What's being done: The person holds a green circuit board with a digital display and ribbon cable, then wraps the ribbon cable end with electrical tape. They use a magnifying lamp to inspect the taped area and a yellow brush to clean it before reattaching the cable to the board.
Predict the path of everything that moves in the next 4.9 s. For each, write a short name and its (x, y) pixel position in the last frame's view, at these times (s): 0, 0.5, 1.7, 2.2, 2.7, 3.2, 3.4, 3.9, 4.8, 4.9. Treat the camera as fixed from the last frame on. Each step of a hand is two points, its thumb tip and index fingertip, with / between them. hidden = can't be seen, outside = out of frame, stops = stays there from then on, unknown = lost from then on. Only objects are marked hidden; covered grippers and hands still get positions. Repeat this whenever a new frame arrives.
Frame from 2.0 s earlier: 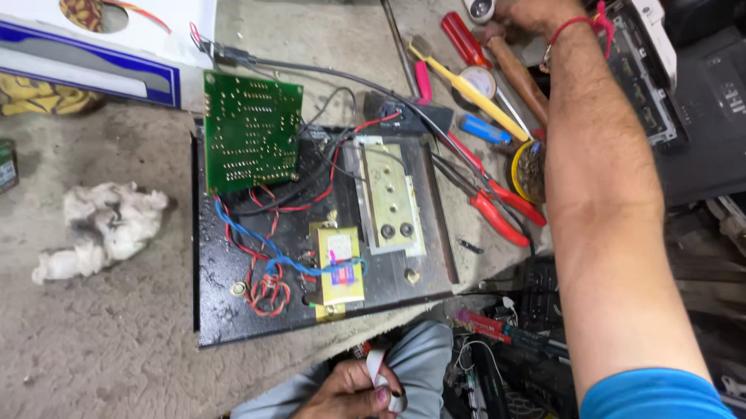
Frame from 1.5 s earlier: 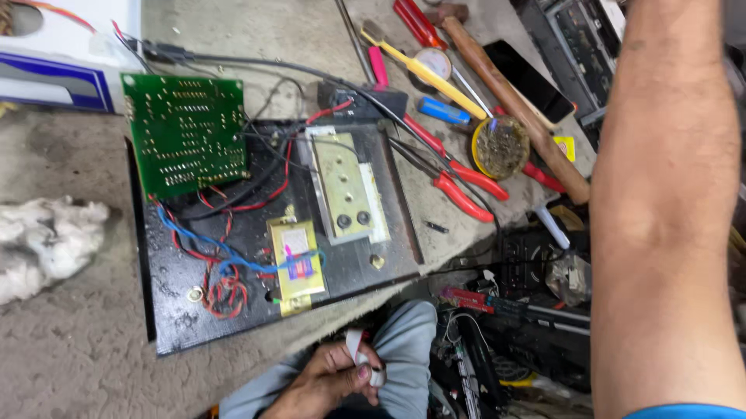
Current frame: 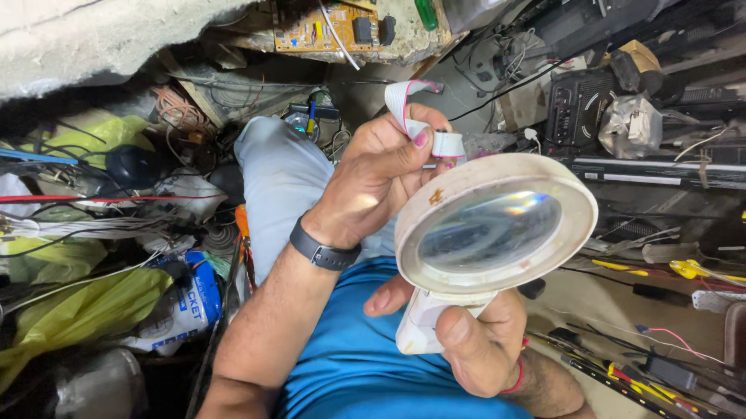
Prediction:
white handheld magnifying lamp: (490, 239) (552, 262) (506, 256) (506, 255) (505, 256) stops
left hand: (426, 135)/(443, 124) (427, 141)/(450, 139) (436, 136)/(460, 136) (439, 139)/(461, 134) (441, 143)/(463, 138) stops
right hand: (463, 325)/(413, 278) (493, 331)/(449, 249) (437, 338)/(446, 260) (437, 337)/(447, 273) (435, 337)/(445, 274) (435, 337)/(444, 276) (436, 337)/(445, 276) (436, 336)/(442, 272) (432, 334)/(438, 270) (438, 335)/(441, 266)

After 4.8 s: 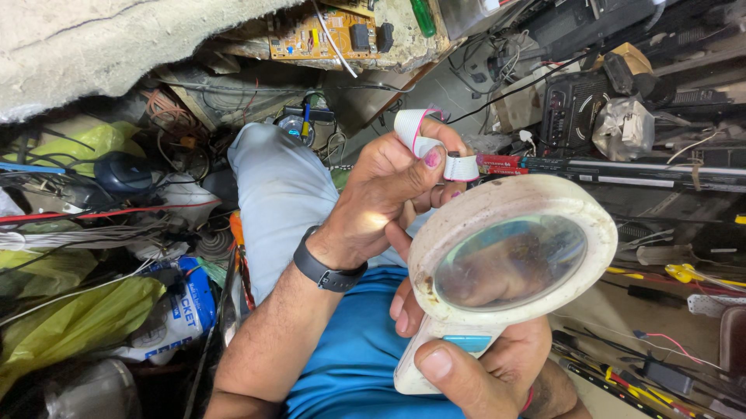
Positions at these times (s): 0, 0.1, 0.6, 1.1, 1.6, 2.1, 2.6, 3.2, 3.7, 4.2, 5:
right hand: (437, 353)/(441, 287) (442, 354)/(443, 282) (436, 349)/(441, 292) (437, 343)/(427, 257) (437, 340)/(425, 254) (441, 343)/(428, 270) (441, 344)/(424, 278) (440, 344)/(426, 265) (441, 344)/(441, 270) stops

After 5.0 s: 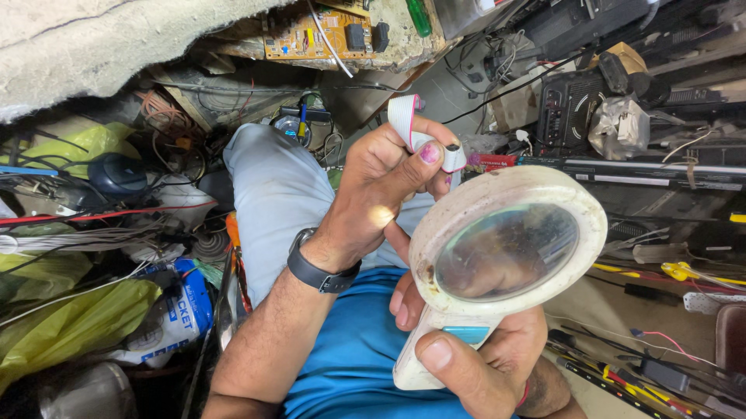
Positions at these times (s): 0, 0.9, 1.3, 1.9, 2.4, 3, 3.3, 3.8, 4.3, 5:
left hand: (434, 151)/(454, 151) (432, 148)/(452, 152) (431, 149)/(450, 146) (431, 152)/(452, 148) (433, 151)/(453, 148) (433, 150)/(453, 148) (431, 150)/(451, 147) (431, 152)/(449, 144) (428, 145)/(449, 137) (426, 140)/(446, 130)
right hand: (443, 342)/(439, 271) (439, 342)/(430, 256) (437, 340)/(420, 259) (435, 333)/(431, 238) (440, 341)/(434, 278) (436, 340)/(425, 279) (429, 333)/(421, 281) (439, 339)/(433, 283) (439, 332)/(422, 263) (448, 332)/(428, 249)

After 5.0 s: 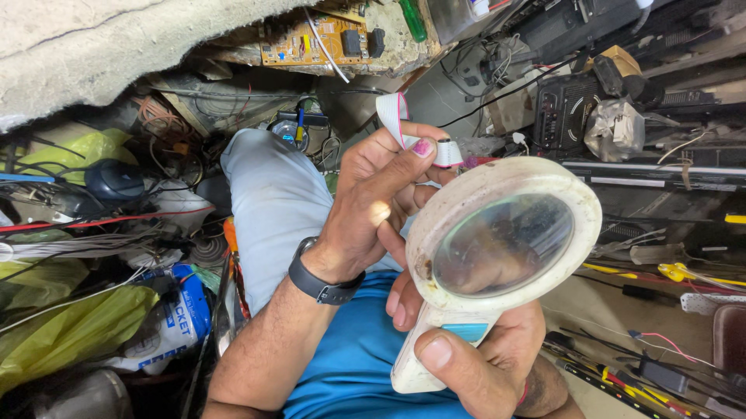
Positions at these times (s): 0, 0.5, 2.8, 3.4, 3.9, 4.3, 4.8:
grey ribbon cable with pink edge: (407, 139) (407, 140) (375, 106) (372, 115) (401, 133) (400, 132) (416, 139)
yellow toothbrush: hidden hidden hidden (508, 192) (475, 162) (466, 152) (504, 184)
left hand: (419, 147)/(439, 137) (420, 148)/(441, 137) (392, 112)/(412, 107) (394, 115)/(409, 105) (417, 132)/(431, 128) (415, 132)/(429, 129) (426, 140)/(441, 143)

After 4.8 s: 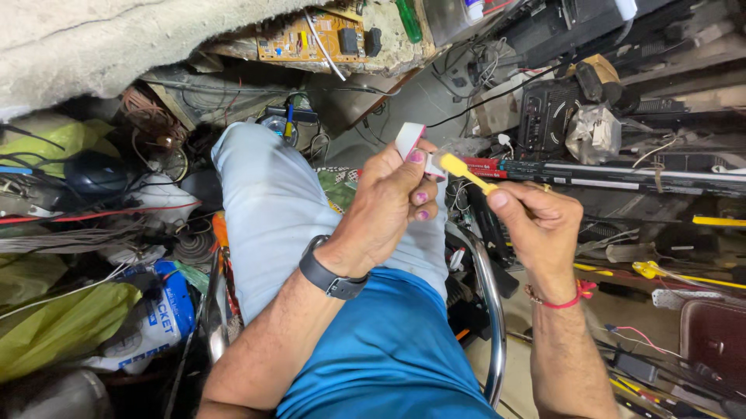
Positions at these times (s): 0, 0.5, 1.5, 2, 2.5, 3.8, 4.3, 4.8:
grey ribbon cable with pink edge: (410, 144) (421, 146) (416, 135) (422, 143) (425, 133) (413, 133) (416, 135) (405, 139)
yellow toothbrush: (492, 191) (495, 189) (490, 189) (489, 164) (488, 169) (587, 92) outside (137, 28)
right hand: (494, 191)/(494, 182) (495, 191)/(496, 186) (500, 190)/(501, 187) (500, 173)/(498, 177) (492, 175)/(496, 181) (587, 121)/(580, 111) outside outside

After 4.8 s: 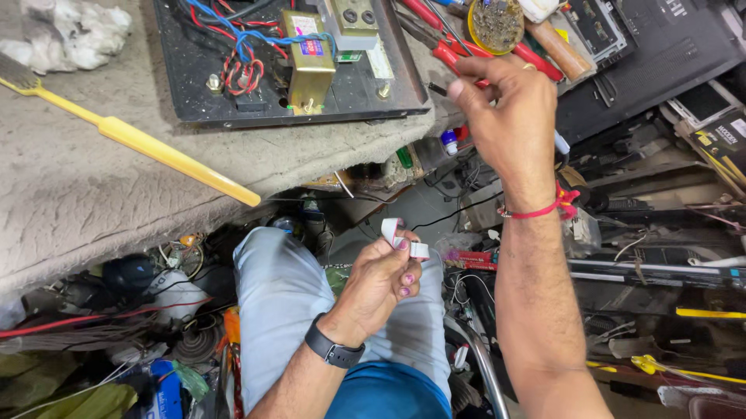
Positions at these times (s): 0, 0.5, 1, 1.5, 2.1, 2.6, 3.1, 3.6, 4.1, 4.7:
grey ribbon cable with pink edge: (396, 240) (396, 238) (395, 236) (405, 243) (410, 243) (409, 240) (410, 237) (413, 236) (417, 237) (418, 241)
small black connector clip: (438, 90) (462, 132) hidden hidden (450, 249) (442, 250) (438, 250) (441, 254) stops
left hand: (405, 242)/(413, 244) (402, 240)/(411, 243) (404, 239)/(415, 240) (412, 244)/(422, 244) (420, 247)/(431, 250) (421, 247)/(432, 248) (422, 246)/(429, 244) (425, 247)/(433, 247) (428, 249)/(436, 247) (432, 255)/(436, 248)
right hand: (451, 86)/(458, 63) (465, 141)/(471, 128) (512, 387)/(517, 375) (500, 289)/(500, 273) (453, 259)/(462, 248) (444, 261)/(453, 257) (440, 265)/(445, 255) (449, 260)/(448, 250) (447, 262)/(450, 252) (448, 266)/(448, 256)

